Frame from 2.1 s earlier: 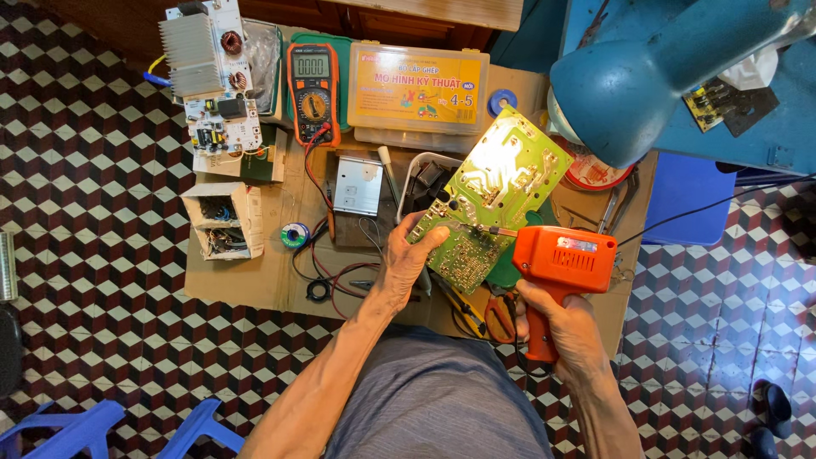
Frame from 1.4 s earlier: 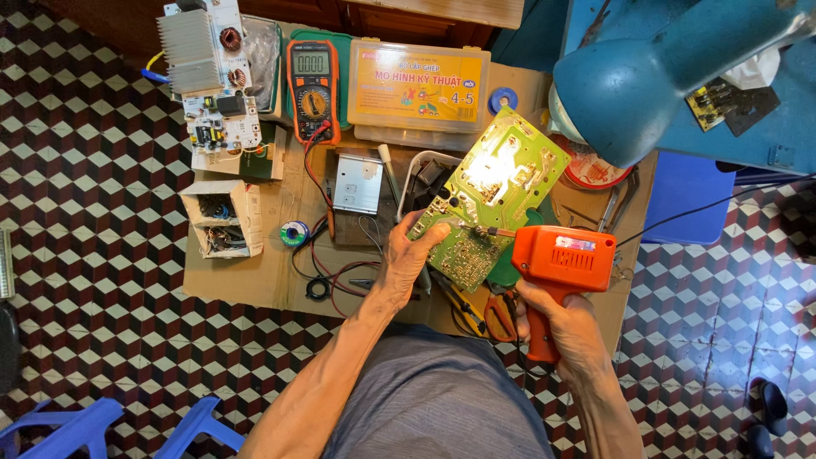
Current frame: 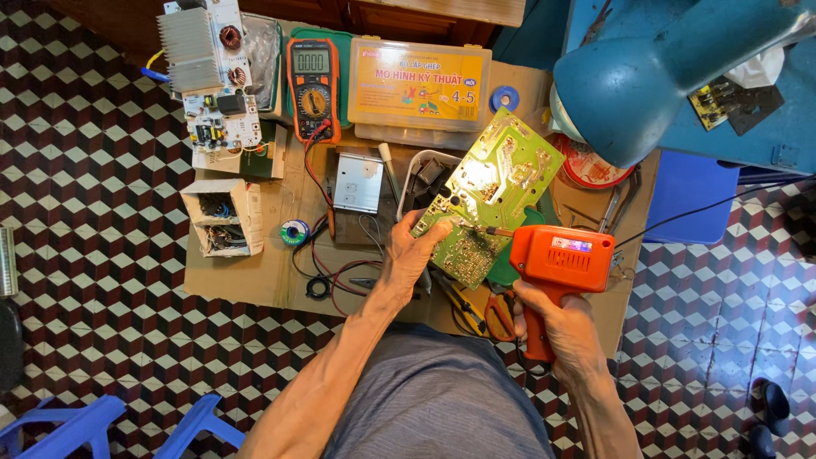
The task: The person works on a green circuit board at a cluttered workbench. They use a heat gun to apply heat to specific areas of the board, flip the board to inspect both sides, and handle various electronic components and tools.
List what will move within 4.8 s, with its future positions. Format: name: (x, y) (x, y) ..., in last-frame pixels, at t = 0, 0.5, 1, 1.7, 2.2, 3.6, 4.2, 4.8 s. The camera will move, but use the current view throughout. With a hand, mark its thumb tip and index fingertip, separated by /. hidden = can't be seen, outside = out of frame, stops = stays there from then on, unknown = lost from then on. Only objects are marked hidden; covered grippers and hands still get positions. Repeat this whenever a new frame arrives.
green circuit board: (490, 199) (492, 198) (492, 197) (492, 197) (484, 207) (567, 287) (548, 287) (575, 306)
orange soldering gun: (557, 263) (561, 261) (562, 261) (561, 259) (632, 287) (634, 186) stops
left hand: (447, 227)/(440, 215) (447, 226)/(440, 212) (447, 228)/(441, 214) (447, 226)/(441, 213) (442, 230)/(442, 217) (498, 284)/(503, 284) (487, 264)/(508, 269) (543, 268)/(533, 249)
right hand: (522, 287)/(520, 291) (524, 283)/(522, 291) (526, 282)/(523, 290) (526, 281)/(522, 286) (598, 289)/(583, 290) (597, 337)/(583, 304) (572, 329)/(573, 309) (598, 308)/(591, 296)

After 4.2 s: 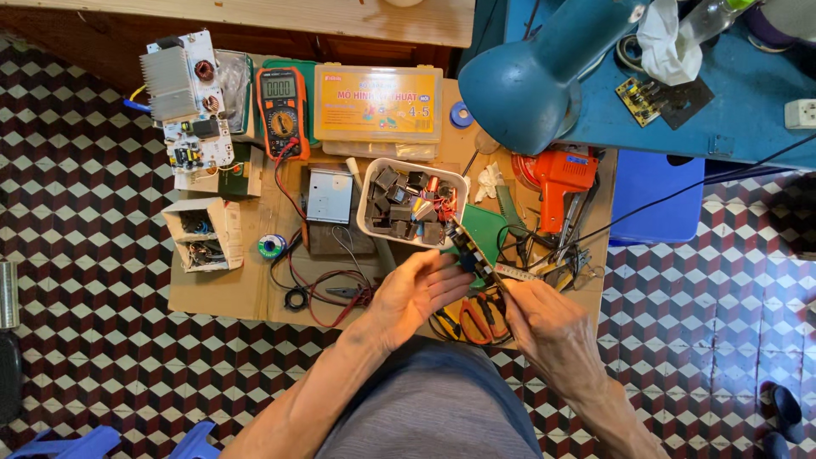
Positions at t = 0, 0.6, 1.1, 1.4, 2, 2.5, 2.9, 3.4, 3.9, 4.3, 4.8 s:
green circuit board: (485, 265) (518, 285) (517, 265) (517, 264) (517, 265) (516, 268) (515, 268) (500, 270) (499, 278) (493, 275) (460, 222)
left hand: (432, 250)/(457, 257) (489, 252)/(483, 237) (491, 238)/(485, 222) (492, 233)/(481, 213) (490, 233)/(485, 215) (487, 236)/(477, 217) (485, 237)/(476, 222) (470, 238)/(465, 212) (469, 239)/(464, 221) (466, 237)/(460, 221) (430, 235)/(454, 208)
right hand: (509, 304)/(509, 284) (533, 282)/(529, 273) (535, 278)/(533, 273) (540, 278)/(539, 272) (535, 277)/(533, 270) (532, 284)/(531, 274) (530, 283)/(529, 270) (503, 280)/(502, 259) (507, 284)/(508, 265) (501, 284)/(500, 263) (456, 270)/(461, 242)

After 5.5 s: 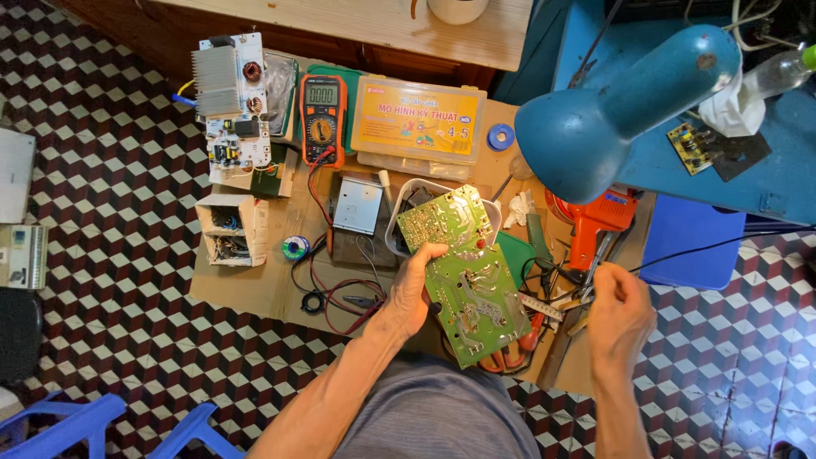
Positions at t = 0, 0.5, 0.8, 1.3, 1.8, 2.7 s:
green circuit board: (465, 274) (448, 310) (433, 293) (446, 293) (443, 303) (448, 282)
orange soldering gun: (599, 212) (599, 212) (638, 218) outside (749, 251) (719, 229)
left hand: (438, 248)/(452, 245) (431, 273)/(444, 272) (407, 261)/(419, 256) (428, 247)/(449, 251) (425, 257)/(446, 258) (433, 230)/(453, 237)
right hand: (601, 273)/(608, 268) (566, 228)/(563, 233) (577, 234)/(565, 239) (632, 243)/(624, 243) (611, 212)/(607, 206) (597, 194)/(587, 197)

